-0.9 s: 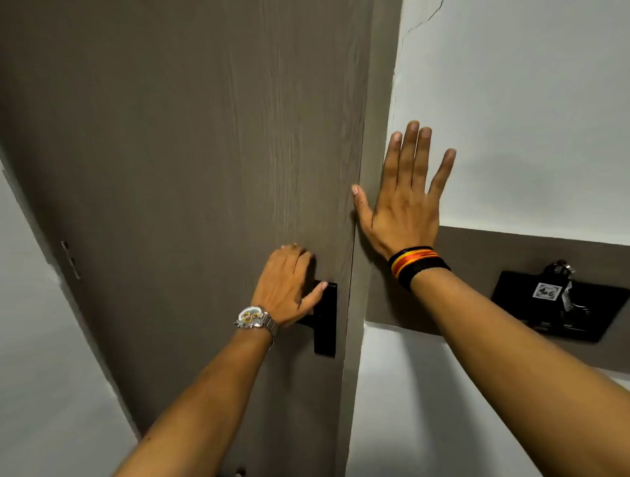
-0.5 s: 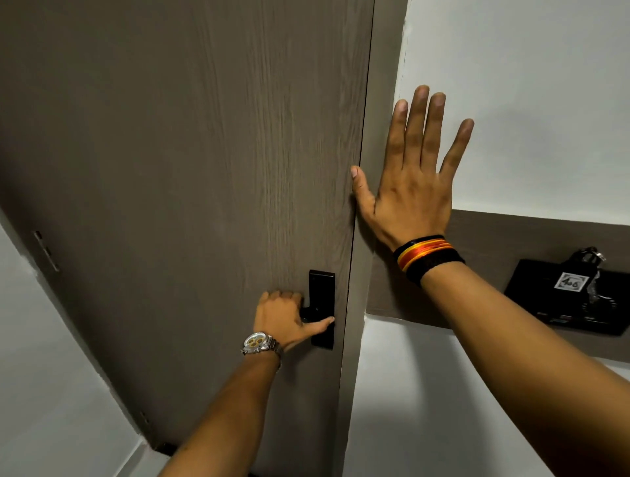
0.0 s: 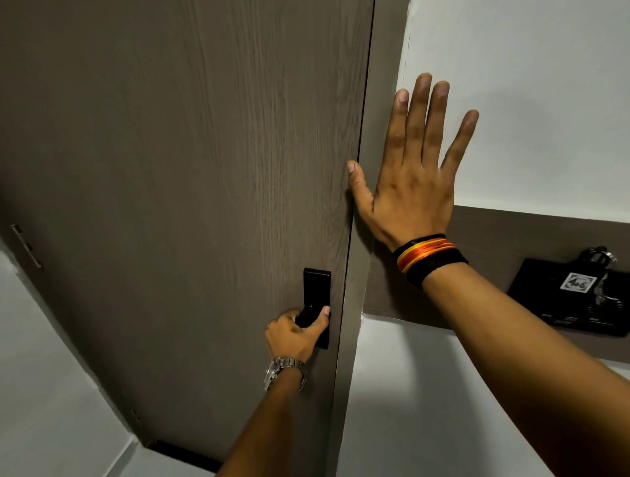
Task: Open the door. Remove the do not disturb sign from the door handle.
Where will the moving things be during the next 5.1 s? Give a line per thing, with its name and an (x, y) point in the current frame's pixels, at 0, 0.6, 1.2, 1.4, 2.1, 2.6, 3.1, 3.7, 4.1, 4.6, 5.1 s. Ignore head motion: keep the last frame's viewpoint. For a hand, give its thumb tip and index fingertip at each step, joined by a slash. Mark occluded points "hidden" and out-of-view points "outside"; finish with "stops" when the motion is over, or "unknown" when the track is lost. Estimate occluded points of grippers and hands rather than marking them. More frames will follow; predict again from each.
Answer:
brown wooden door with black lever handle: (202, 216) (179, 226) (165, 255) (145, 275) outside outside outside (34, 365) (81, 334) (132, 281) (170, 232)
white do not disturb sign: hidden hidden hidden hidden outside outside (115, 442) (213, 420) (283, 361) (354, 330) (424, 293)
left hand: (327, 306)/(307, 325) (315, 339)/(292, 340) (274, 411)/(240, 406) (246, 452)/(203, 420) outside outside outside outside outside (236, 475)/outside (304, 375)/(258, 404)
right hand: (355, 154)/(411, 91) (374, 218)/(390, 166) (322, 405)/(317, 367) (292, 431)/(283, 399) outside outside (118, 454)/(113, 426) (178, 390)/(217, 401) (244, 327)/(284, 338) (315, 297)/(351, 311) (388, 257)/(423, 269)

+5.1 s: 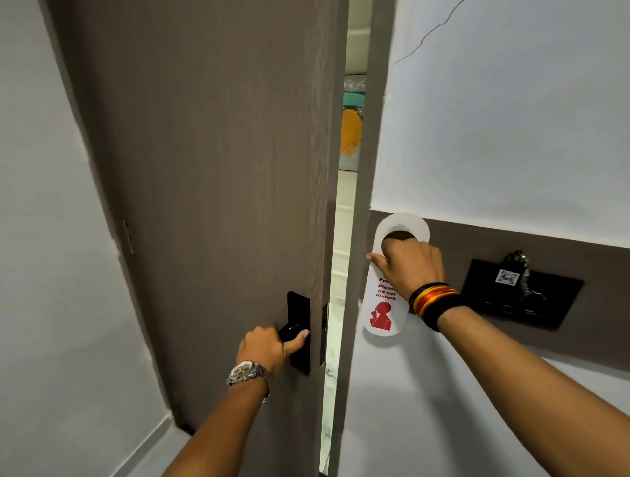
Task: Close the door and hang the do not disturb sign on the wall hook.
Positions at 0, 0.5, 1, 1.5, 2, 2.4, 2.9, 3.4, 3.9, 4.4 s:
brown wooden door with black lever handle: (231, 226) (236, 224) (239, 216) (243, 213) (238, 209) (238, 209) (238, 209) hidden hidden hidden
white do not disturb sign: (393, 275) (390, 263) (386, 262) (386, 261) (384, 263) (386, 245) (523, 251) outside outside outside
left hand: (309, 333)/(275, 350) (331, 311)/(298, 333) (335, 302)/(306, 325) (339, 295)/(310, 319) (335, 282)/(315, 274) (362, 246)/(369, 251) (485, 256)/(499, 258) outside outside outside
right hand: (369, 248)/(394, 260) (370, 238)/(394, 250) (367, 237)/(393, 251) (366, 236)/(393, 251) (361, 238)/(389, 249) (365, 216)/(380, 222) (565, 255)/(556, 257) outside outside outside

